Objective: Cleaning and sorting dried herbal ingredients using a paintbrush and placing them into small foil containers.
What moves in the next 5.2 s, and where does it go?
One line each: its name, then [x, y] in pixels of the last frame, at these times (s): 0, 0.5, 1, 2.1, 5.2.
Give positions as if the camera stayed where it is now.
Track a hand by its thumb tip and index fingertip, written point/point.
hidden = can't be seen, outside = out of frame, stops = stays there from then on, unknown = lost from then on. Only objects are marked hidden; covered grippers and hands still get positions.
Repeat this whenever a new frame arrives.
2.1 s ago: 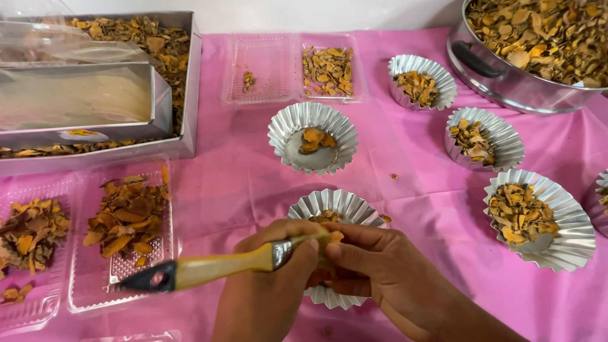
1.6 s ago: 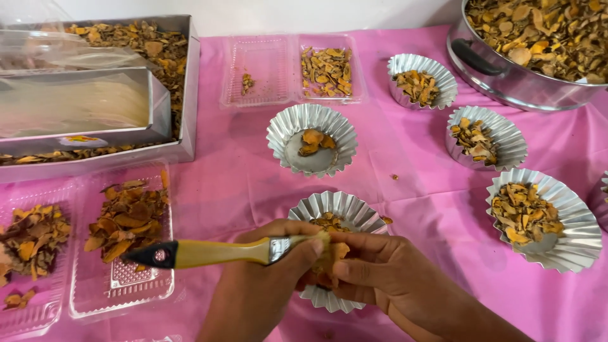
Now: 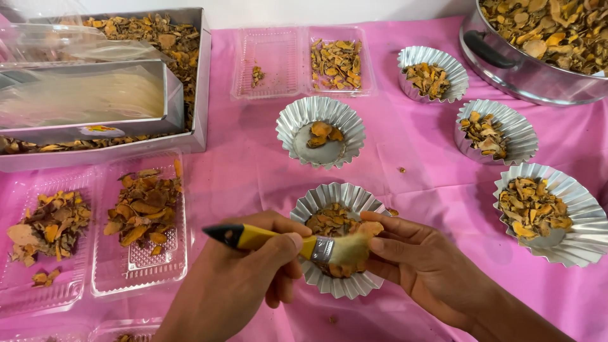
yellow-handled paintbrush: [290, 243] [293, 229] [286, 242] [272, 225] outside
broad dried orange root slice: [369, 231] [367, 232] [363, 215] [362, 225] [372, 227]
left hand: [294, 238]/[308, 242] [304, 234]/[320, 218] [286, 240]/[312, 250] [266, 221]/[284, 225] outside/[104, 44]
right hand: [374, 241]/[357, 217] [374, 235]/[356, 221] [366, 226]/[352, 202] [358, 244]/[350, 209] [377, 235]/[369, 211]

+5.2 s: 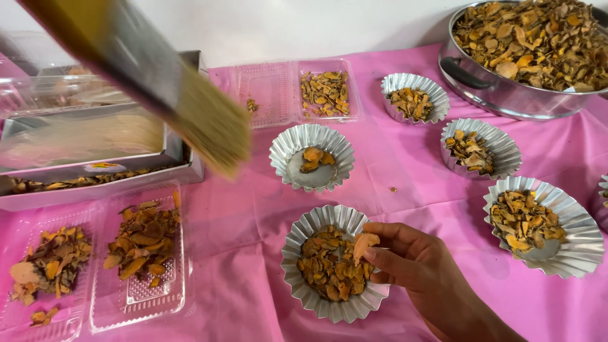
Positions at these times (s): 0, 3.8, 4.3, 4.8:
yellow-handled paintbrush: [81, 19] hidden hidden [258, 257]
right hand: [369, 254]/[361, 231] [363, 257]/[352, 239] [363, 256]/[353, 239] [362, 249]/[348, 237]

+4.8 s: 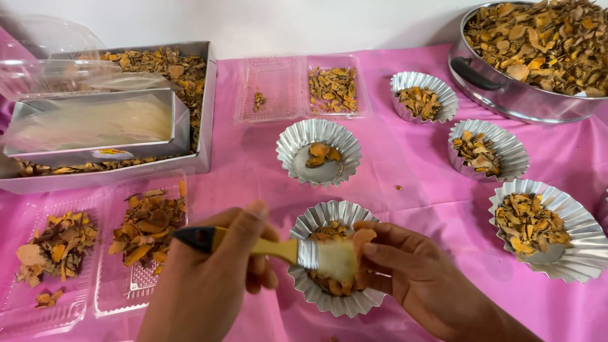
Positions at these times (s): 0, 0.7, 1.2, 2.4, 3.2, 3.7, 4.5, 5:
yellow-handled paintbrush: [268, 248] [261, 265] [274, 263] [267, 268] [261, 254] [268, 246] [269, 269] [276, 248]
broad dried orange root slice: [364, 240] [354, 258] [364, 247] [358, 264] [360, 240] [361, 241] [360, 251] [369, 231]
left hand: [261, 209]/[286, 250] [255, 229]/[274, 266] [261, 226]/[277, 267] [250, 225]/[265, 268] [243, 214]/[262, 256] [248, 212]/[267, 254] [259, 223]/[277, 270] [254, 220]/[276, 256]
right hand: [368, 245]/[354, 234] [362, 262]/[345, 241] [364, 260]/[347, 237] [360, 277]/[338, 254] [369, 245]/[347, 227] [365, 249]/[346, 232] [368, 250]/[347, 239] [373, 242]/[353, 224]

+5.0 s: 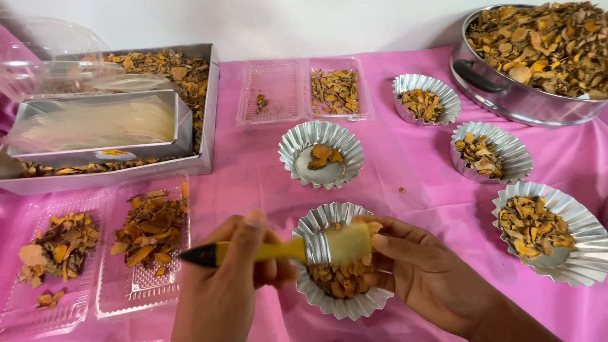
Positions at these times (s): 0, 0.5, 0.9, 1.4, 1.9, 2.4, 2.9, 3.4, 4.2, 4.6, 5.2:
yellow-handled paintbrush: [277, 250] [259, 249] [267, 247] [257, 242] [281, 256] [266, 236] [266, 253] [282, 261] [273, 262] [266, 251] [241, 254]
broad dried orange root slice: [371, 233] [370, 241] [363, 242] [358, 234] [350, 234] [349, 252] [355, 243] [358, 247] [326, 172] stops
left hand: [256, 221]/[278, 258] [237, 217]/[264, 254] [245, 210]/[269, 246] [247, 211]/[263, 252] [265, 217]/[284, 253] [245, 211]/[263, 251] [255, 219]/[271, 256] [271, 220]/[288, 257] [254, 226]/[273, 263] [250, 220]/[267, 255] [220, 222]/[239, 254]
right hand: [375, 244]/[355, 225] [376, 236]/[363, 224] [378, 239]/[357, 224] [369, 238]/[354, 220] [365, 246]/[345, 222] [361, 253]/[343, 224] [364, 257]/[345, 228] [369, 248]/[346, 235] [368, 178]/[359, 159] [349, 271]/[344, 245] [327, 291]/[322, 259]

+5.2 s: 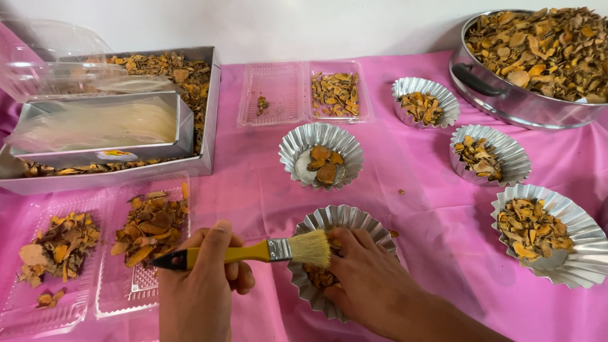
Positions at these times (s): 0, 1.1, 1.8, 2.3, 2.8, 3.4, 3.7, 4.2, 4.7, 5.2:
yellow-handled paintbrush: [243, 254] [229, 248] [264, 257] [243, 261] [255, 256] [264, 250] [271, 244] [263, 247] [266, 264] [277, 280]
small dried orange root slice: hidden hidden hidden hidden [341, 241] [353, 231] [356, 241] [356, 233] [354, 235] [351, 238]
left hand: [223, 223]/[241, 254] [208, 218]/[226, 251] [251, 229]/[270, 257] [232, 232]/[249, 260] [242, 224]/[259, 258] [258, 235]/[280, 262] [261, 231]/[286, 257] [255, 232]/[279, 264] [251, 237]/[269, 273] [259, 238]/[276, 277]
right hand: [327, 293]/[323, 260] [332, 278]/[323, 274] [353, 265]/[345, 266] [337, 276]/[336, 281] [339, 254]/[340, 248] [356, 238]/[342, 222] [360, 241]/[347, 222] [360, 243]/[346, 230] [357, 240]/[344, 228] [354, 237]/[343, 231]

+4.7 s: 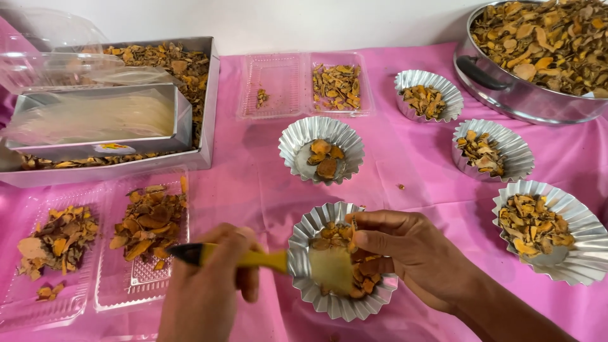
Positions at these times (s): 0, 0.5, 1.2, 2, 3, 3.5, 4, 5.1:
yellow-handled paintbrush: [263, 260] [274, 277] [258, 229] [235, 226] [255, 230] [252, 238] [244, 281] [225, 198]
small dried orange root slice: [352, 231] [350, 235] [349, 222] [334, 224] [349, 221] [345, 212] [405, 205] [360, 190]
left hand: [249, 233]/[266, 269] [256, 235]/[273, 274] [241, 213]/[261, 249] [217, 205]/[241, 243] [242, 200]/[252, 251] [235, 205]/[255, 249] [225, 229]/[241, 255] [168, 154]/[227, 193]
right hand: [356, 236]/[342, 224] [352, 234]/[341, 227] [354, 228]/[336, 220] [336, 224]/[322, 219] [352, 225]/[341, 217] [350, 213]/[341, 208] [405, 198]/[399, 185] [370, 190]/[356, 176]

